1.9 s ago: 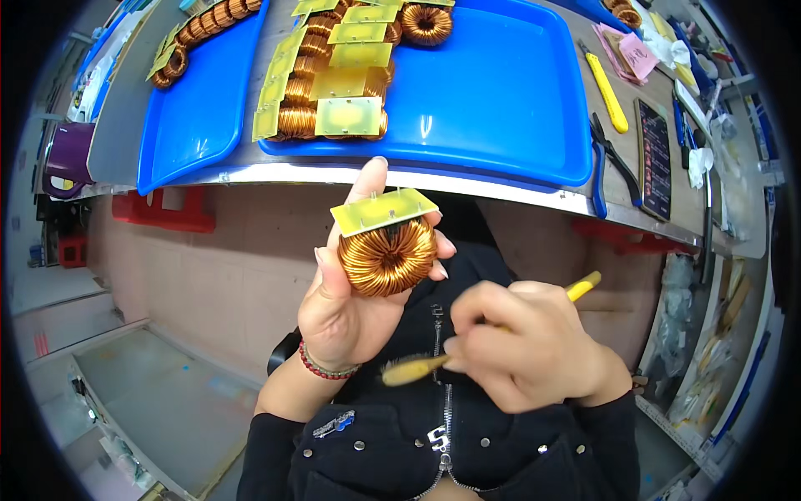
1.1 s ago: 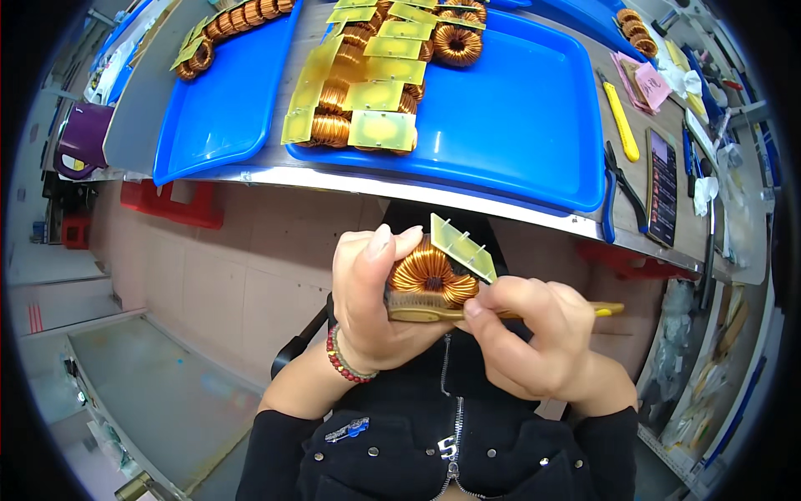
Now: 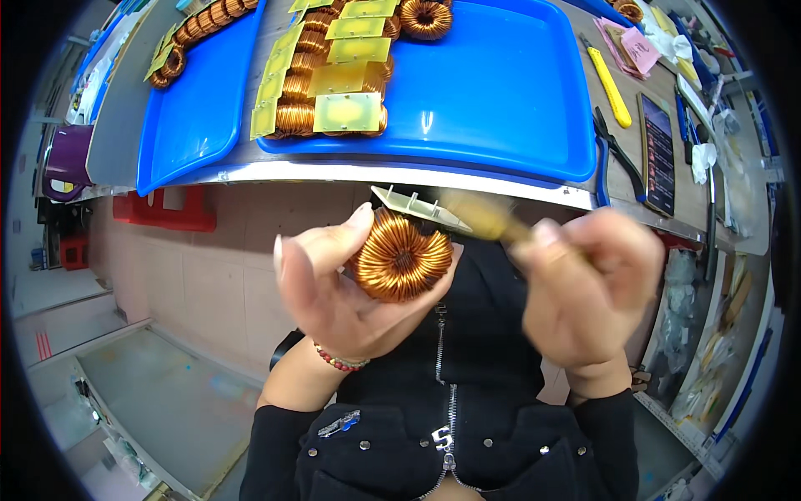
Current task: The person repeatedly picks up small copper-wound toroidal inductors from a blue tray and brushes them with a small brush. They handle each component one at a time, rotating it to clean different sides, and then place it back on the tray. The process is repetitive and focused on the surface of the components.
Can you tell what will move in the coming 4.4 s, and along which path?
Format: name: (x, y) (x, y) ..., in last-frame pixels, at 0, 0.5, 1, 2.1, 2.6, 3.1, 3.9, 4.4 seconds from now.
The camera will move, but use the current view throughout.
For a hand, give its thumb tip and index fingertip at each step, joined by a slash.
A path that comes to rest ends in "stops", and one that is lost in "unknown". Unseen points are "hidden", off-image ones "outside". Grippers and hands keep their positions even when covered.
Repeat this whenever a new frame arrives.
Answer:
copper toroidal inductor with yellow base: (403, 250) (406, 241) (397, 224) (470, 51) (442, 31) (439, 27) (423, 49) (423, 49)
copper toroidal inductor with yellow base: (165, 68) (165, 68) (165, 68) (165, 68) (170, 66) (193, 90) (180, 116) (356, 273)
copper toroidal inductor with yellow base: hidden hidden hidden hidden hidden (204, 74) (217, 96) (217, 96)
small brush with yellow handle: (544, 244) (527, 258) (559, 228) (498, 66) (474, 52) (480, 43) (582, 164) (516, 175)
left hand: (442, 264)/(290, 223) (446, 262)/(325, 146) (340, 195)/(381, 153) (306, 119)/(238, 57) (186, 61)/(155, 67) (215, 92)/(192, 80) (203, 130)/(183, 99) (351, 344)/(330, 184)
right hand: (511, 262)/(519, 258) (501, 258)/(513, 249) (550, 231)/(563, 225) (456, 76)/(454, 29) (435, 62)/(441, 20) (432, 64)/outside (571, 166)/(587, 157) (488, 179)/(496, 168)

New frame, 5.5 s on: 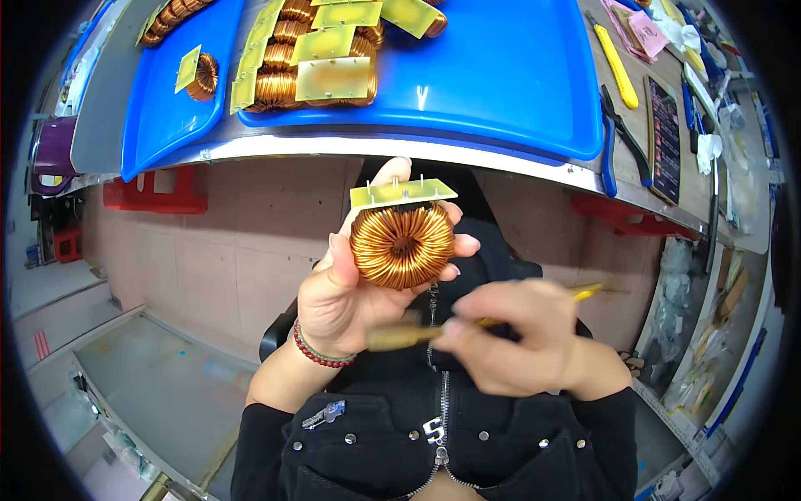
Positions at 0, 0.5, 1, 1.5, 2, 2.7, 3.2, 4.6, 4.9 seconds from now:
copper toroidal inductor with yellow base: (402, 239) (395, 235) (390, 249) (385, 235) (344, 198) (367, 230) (372, 218) (452, 75) (443, 65)
small brush with yellow handle: (486, 321) (505, 297) (498, 261) (445, 362) (391, 380) (469, 264) (506, 232) (563, 114) (495, 96)
left hand: (334, 246)/(410, 163) (451, 273)/(320, 189) (444, 267)/(280, 217) (427, 239)/(278, 228) (400, 207)/(234, 173) (421, 249)/(246, 187) (408, 239)/(289, 138) (390, 85)/(371, 14) (414, 6)/outside
right hand: (461, 335)/(469, 337) (501, 292)/(513, 293) (506, 258)/(512, 266) (406, 387)/(426, 386) (354, 412)/(364, 399) (459, 263)/(452, 265) (503, 241)/(502, 226) (472, 133)/(463, 51) (475, 96)/(456, 41)

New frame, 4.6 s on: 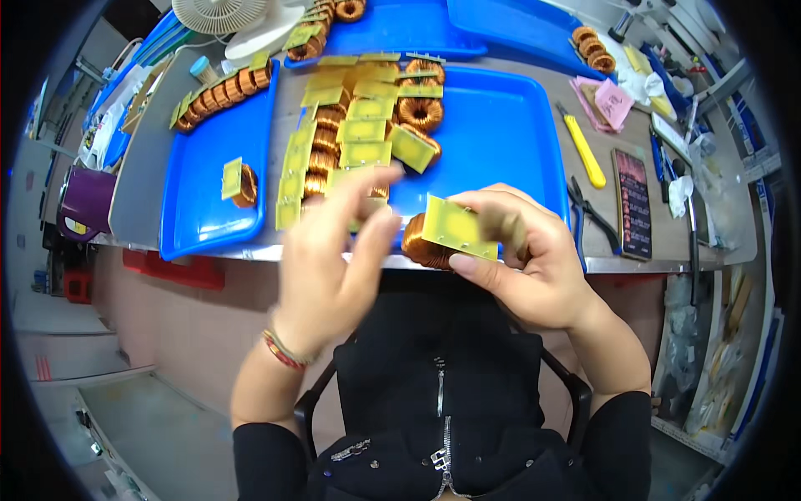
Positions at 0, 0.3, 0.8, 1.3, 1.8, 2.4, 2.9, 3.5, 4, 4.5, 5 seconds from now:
copper toroidal inductor with yellow base: (414, 148) (420, 154) (423, 115) (423, 115) (423, 115) (423, 115) (423, 115) (423, 115) (423, 115) hidden hidden
copper toroidal inductor with yellow base: (446, 234) (442, 199) (424, 148) (430, 145) (422, 156) stops
copper toroidal inductor with yellow base: (239, 183) (239, 183) (239, 185) (239, 187) (283, 301) (415, 350) (455, 352) (445, 334) (459, 338) (435, 331) (428, 332)
small brush with yellow handle: (523, 240) (481, 215) (455, 175) (458, 166) (473, 212) (524, 310) (510, 351) (503, 342) (519, 345) (527, 349) (510, 338)
left hand: (405, 231)/(388, 169) (416, 135)/(429, 114) (342, 93)/(356, 41) (254, 220)/(241, 167) (313, 342)/(274, 264) (396, 397)/(435, 311) (413, 352)/(438, 289) (428, 357)/(425, 281) (427, 349)/(416, 285) (401, 337)/(426, 274) (388, 338)/(408, 266)
right hand: (461, 261)/(453, 204) (466, 214)/(449, 172) (437, 168)/(441, 139) (439, 179)/(440, 114) (463, 227)/(476, 205) (484, 368)/(501, 275) (450, 383)/(469, 309) (452, 370)/(495, 287) (454, 374)/(484, 305) (485, 370)/(513, 351) (508, 336)/(507, 327)

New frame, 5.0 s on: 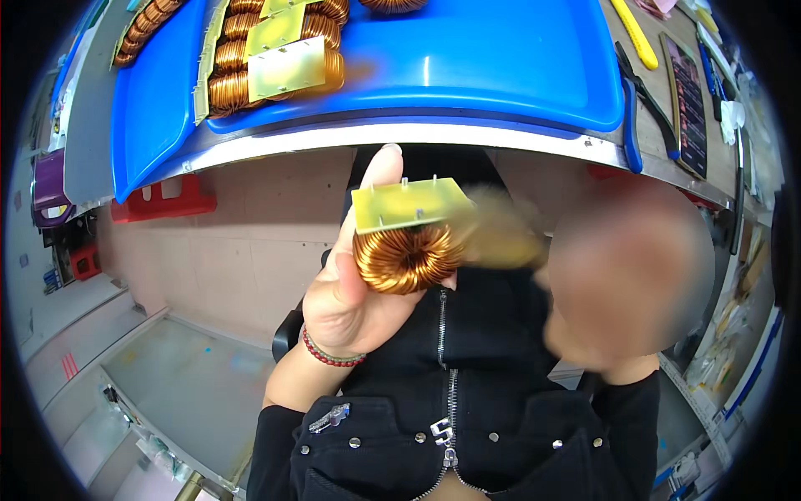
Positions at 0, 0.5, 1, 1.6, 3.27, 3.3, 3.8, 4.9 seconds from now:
copper toroidal inductor with yellow base: (408, 242) (401, 220) (415, 228) (402, 235) (376, 228) (377, 227) (392, 224) (417, 253)
small brush with yellow handle: (544, 259) (505, 250) (490, 251) (486, 276) (525, 310) (518, 307) (528, 266) (557, 282)
left hand: (332, 259)/(381, 138) (329, 239)/(376, 147) (345, 211)/(399, 161) (446, 260)/(313, 181) (409, 242)/(285, 201) (405, 242)/(261, 195) (420, 241)/(325, 195) (417, 271)/(347, 127)
right hand: (538, 253)/(542, 241) (491, 250)/(500, 246) (483, 244)/(484, 241) (486, 273)/(478, 263) (492, 343)/(504, 337) (501, 322)/(508, 315) (513, 269)/(505, 262) (515, 325)/(524, 312)

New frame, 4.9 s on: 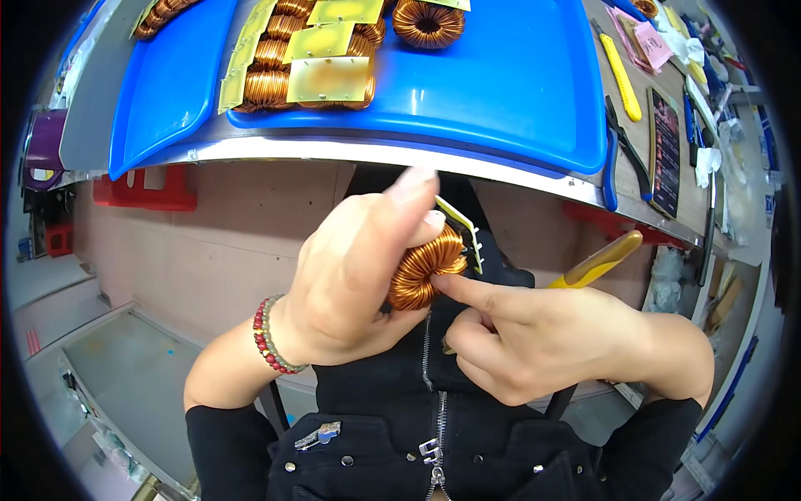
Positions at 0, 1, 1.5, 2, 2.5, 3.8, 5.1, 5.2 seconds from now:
copper toroidal inductor with yellow base: (429, 262) (405, 239) (381, 200) (307, 168) (430, 222) (395, 247) (425, 233) (428, 235)
small brush with yellow handle: (538, 301) (549, 313) (535, 246) (577, 260) (528, 355) (605, 306) (664, 238) (663, 227)
left hand: (414, 284)/(411, 144) (410, 263)/(342, 113) (393, 221)/(322, 146) (338, 178)/(210, 110) (452, 240)/(313, 165) (437, 257)/(230, 217) (379, 163)/(457, 179) (376, 163)/(457, 180)
right hand: (499, 338)/(508, 327) (517, 347)/(525, 336) (485, 251)/(496, 249) (527, 282)/(540, 261) (482, 378)/(508, 379) (540, 310)/(571, 242) (666, 214)/(677, 206) (667, 208)/(677, 199)

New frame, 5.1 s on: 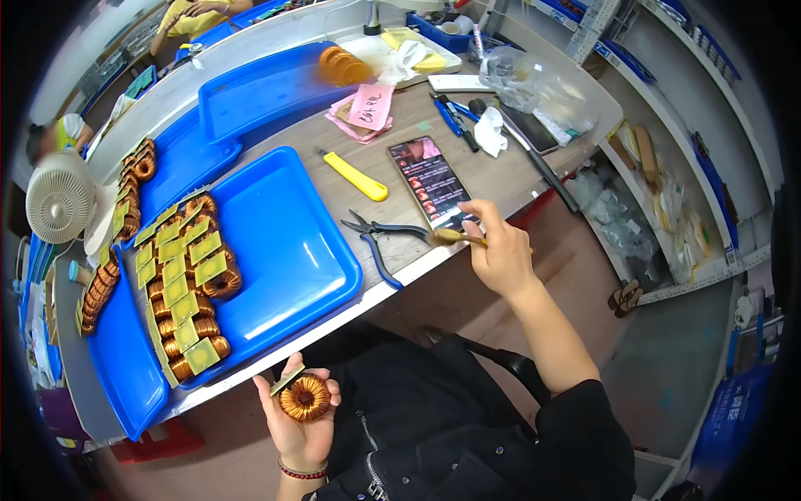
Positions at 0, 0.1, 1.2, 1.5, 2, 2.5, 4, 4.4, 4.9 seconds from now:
copper toroidal inductor with yellow base: (303, 395) (303, 395) (255, 403) (253, 407) (248, 403) (253, 409) (270, 411) (269, 417) (278, 406)
small brush with yellow handle: (483, 243) (474, 238) (409, 414) (398, 420) (402, 431) (390, 204) (365, 308) (373, 305) (424, 437)
yellow utility knife: (354, 175) (354, 175) (342, 393) (333, 397) (332, 383) (345, 218) stops
left hand: (254, 376)/(298, 355) (252, 377)/(296, 357) (331, 433)/(238, 363) (326, 428)/(232, 370) (315, 414)/(225, 375) (195, 420)/(228, 359) (239, 393)/(260, 372) (239, 398)/(257, 379) (267, 428)/(238, 360)
right hand: (469, 226)/(471, 211) (465, 221)/(465, 207) (383, 394)/(341, 376) (376, 398)/(331, 381) (382, 388)/(338, 360) (359, 197)/(361, 158) (365, 312)/(370, 307) (378, 309)/(381, 302) outside/(477, 485)

